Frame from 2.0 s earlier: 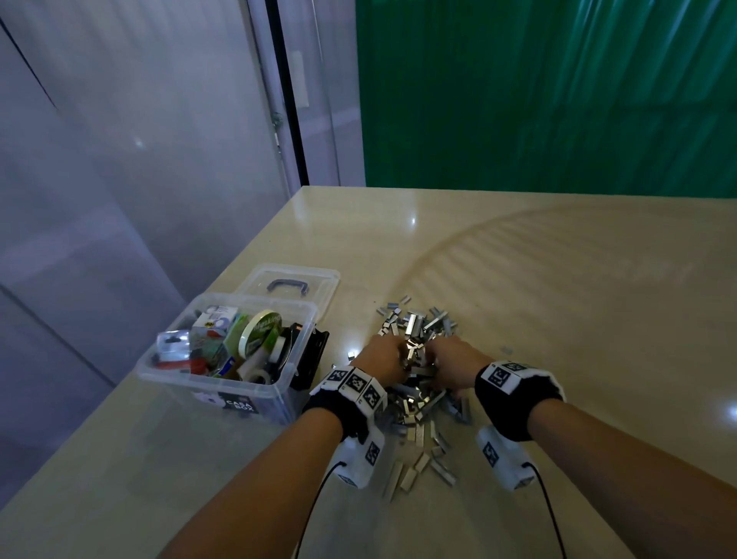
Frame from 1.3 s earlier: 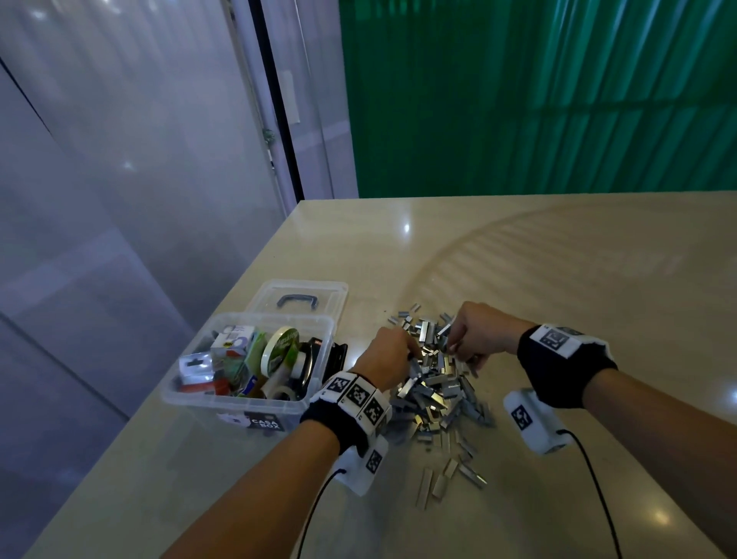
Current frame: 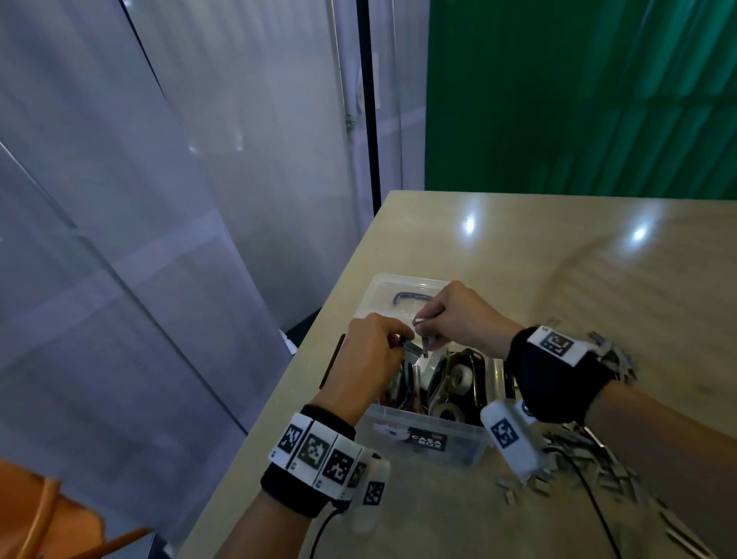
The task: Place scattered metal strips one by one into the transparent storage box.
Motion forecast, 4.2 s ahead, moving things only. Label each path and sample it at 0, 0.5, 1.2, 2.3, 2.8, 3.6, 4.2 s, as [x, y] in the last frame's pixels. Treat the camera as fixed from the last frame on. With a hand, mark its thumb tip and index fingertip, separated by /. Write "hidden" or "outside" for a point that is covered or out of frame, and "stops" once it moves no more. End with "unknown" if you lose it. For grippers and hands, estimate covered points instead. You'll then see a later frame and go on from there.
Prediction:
silver metal strip: hidden hidden hidden hidden hidden [604, 338] [419, 337]
left hand: [395, 346]/[412, 334] [406, 343]/[420, 331] [406, 324]/[418, 320] [594, 461]/[567, 422] [580, 430]/[575, 415] [596, 346]/[608, 345] [417, 333]/[416, 331]
right hand: [422, 333]/[421, 332] [434, 337]/[425, 337] [452, 332]/[448, 343] [641, 428]/[623, 401] [619, 437]/[611, 418] [602, 343]/[600, 338] [431, 339]/[428, 336]

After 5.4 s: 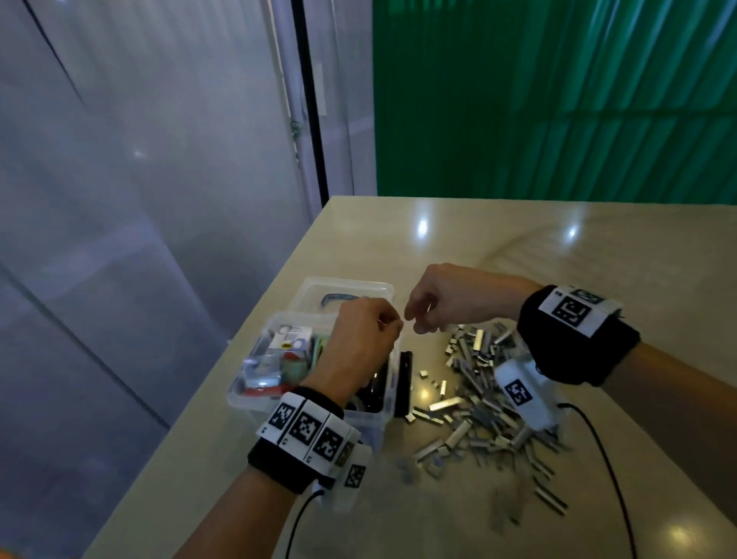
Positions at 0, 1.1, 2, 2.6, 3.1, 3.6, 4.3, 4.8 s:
silver metal strip: hidden hidden hidden hidden [363, 329] [333, 332] hidden hidden
left hand: [400, 320]/[401, 322] [473, 415]/[473, 396] [467, 395]/[476, 388] [457, 366]/[468, 368] [320, 332]/[327, 324] [320, 334]/[331, 331] [363, 328]/[378, 314] [477, 370]/[479, 362]
right hand: [416, 328]/[408, 322] [510, 406]/[492, 390] [508, 396]/[508, 395] [499, 396]/[507, 405] [371, 332]/[373, 333] [341, 332]/[342, 337] [377, 320]/[375, 325] [496, 370]/[507, 378]

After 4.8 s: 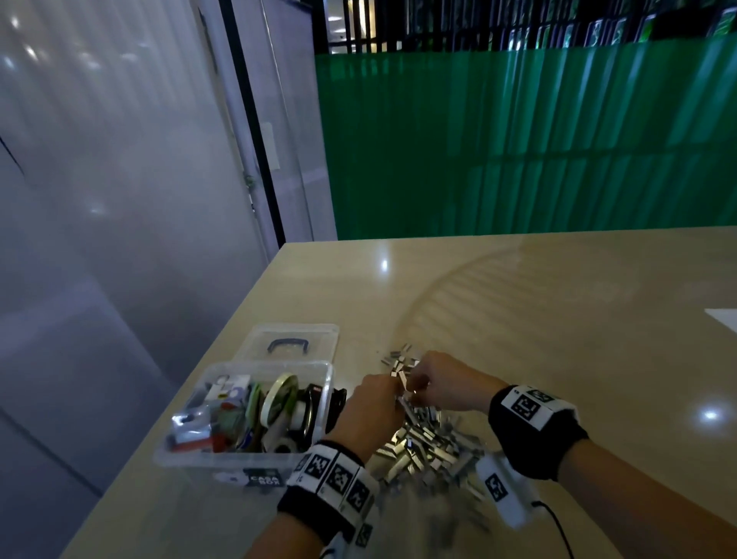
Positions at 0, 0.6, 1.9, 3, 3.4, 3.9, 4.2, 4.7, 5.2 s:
silver metal strip: hidden hidden hidden [270, 367] [260, 384] hidden hidden hidden hidden
left hand: [400, 400]/[403, 392] [403, 449]/[404, 440] [383, 449]/[380, 437] [228, 390]/[234, 389] [237, 393]/[249, 387] [245, 386]/[261, 373] [306, 364]/[316, 351] [410, 421]/[410, 416] [397, 439]/[402, 433]
right hand: [416, 398]/[423, 404] [445, 453]/[434, 440] [440, 436]/[437, 435] [277, 363]/[270, 352] [274, 373]/[257, 371] [287, 364]/[278, 365] [328, 375]/[322, 373] [445, 424]/[445, 414] [447, 455]/[442, 434]

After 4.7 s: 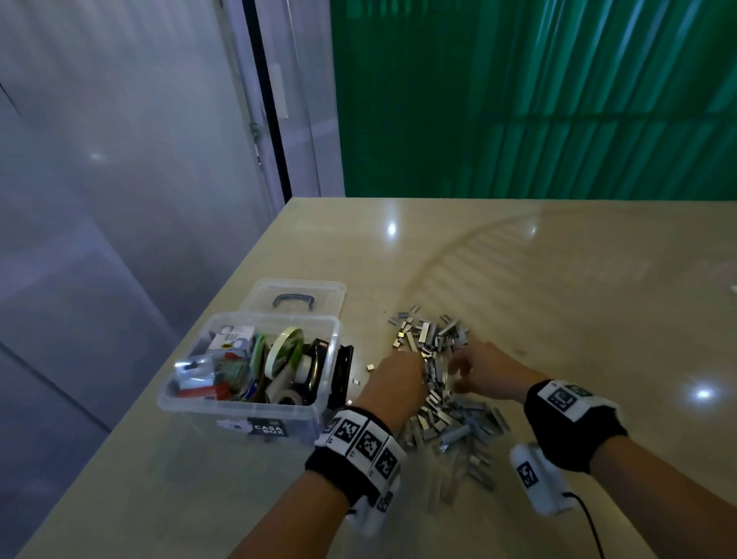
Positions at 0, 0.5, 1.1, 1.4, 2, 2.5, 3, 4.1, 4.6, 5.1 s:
silver metal strip: hidden hidden [421, 369] [340, 321] [263, 336] hidden hidden hidden hidden hidden
left hand: [418, 381]/[417, 375] [402, 398]/[408, 392] [416, 374]/[415, 372] [339, 333]/[336, 328] [258, 340]/[250, 337] [268, 312]/[264, 316] [400, 342]/[396, 342] [408, 396]/[418, 390] [402, 379]/[405, 375] [387, 344]/[387, 342]
right hand: [452, 386]/[453, 375] [452, 415]/[448, 395] [448, 378]/[446, 365] [409, 332]/[411, 332] [272, 324]/[263, 321] [293, 312]/[288, 310] [408, 350]/[406, 354] [441, 412]/[436, 382] [444, 399]/[444, 395] [433, 379]/[435, 373]

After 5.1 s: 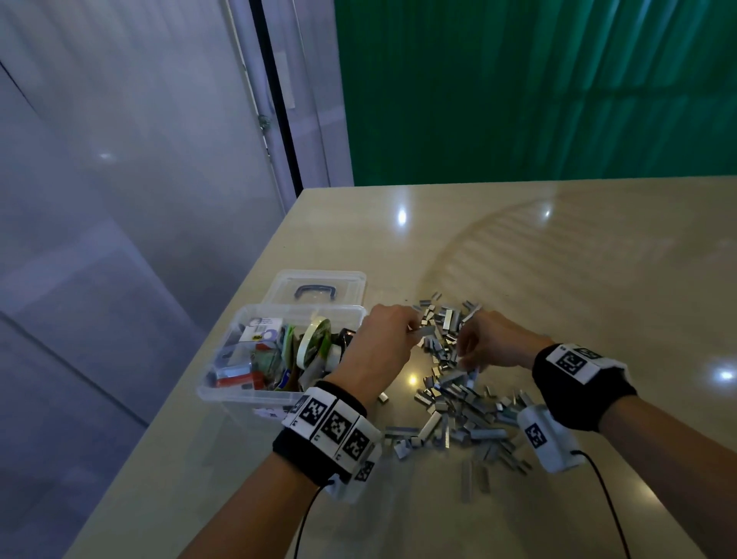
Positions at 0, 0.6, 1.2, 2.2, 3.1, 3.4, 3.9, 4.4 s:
silver metal strip: [424, 331] [275, 316] hidden hidden hidden hidden hidden hidden
silver metal strip: [470, 315] [330, 301] hidden hidden hidden hidden hidden hidden
silver metal strip: hidden hidden hidden hidden [461, 390] [459, 391] [452, 390] [422, 311]
left hand: [416, 332]/[416, 330] [267, 317]/[269, 318] [284, 328]/[289, 315] [453, 368]/[455, 366] [437, 409]/[435, 386] [434, 410]/[419, 405] [438, 394]/[433, 387] [378, 315]/[385, 309]
right hand: [461, 365]/[463, 359] [321, 293]/[321, 291] [299, 320]/[293, 312] [467, 379]/[464, 370] [467, 391]/[462, 387] [467, 394]/[469, 390] [466, 395]/[462, 393] [432, 316]/[429, 315]

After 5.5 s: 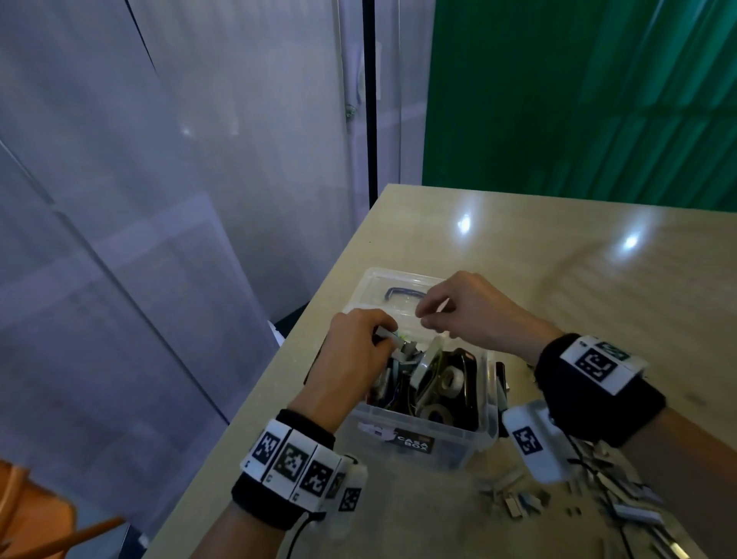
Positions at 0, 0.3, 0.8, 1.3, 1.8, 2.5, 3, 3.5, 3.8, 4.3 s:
silver metal strip: [390, 337] [416, 336] hidden hidden hidden hidden hidden hidden hidden hidden
silver metal strip: hidden hidden hidden [509, 379] [405, 354] hidden hidden hidden hidden hidden
left hand: [394, 335]/[397, 326] [416, 340]/[421, 336] [416, 347]/[423, 356] [417, 343]/[426, 350] [383, 348]/[396, 347] [394, 394]/[401, 384] [416, 378]/[409, 376] [541, 356]/[537, 354] [596, 416]/[583, 413] [572, 450]/[554, 416]
right hand: [422, 319]/[416, 317] [476, 358]/[476, 359] [505, 399]/[511, 391] [518, 382]/[523, 384] [427, 347]/[404, 360] [460, 360]/[456, 366] [450, 365]/[449, 372] [543, 378]/[545, 384] [624, 441]/[620, 443] [597, 475]/[583, 419]

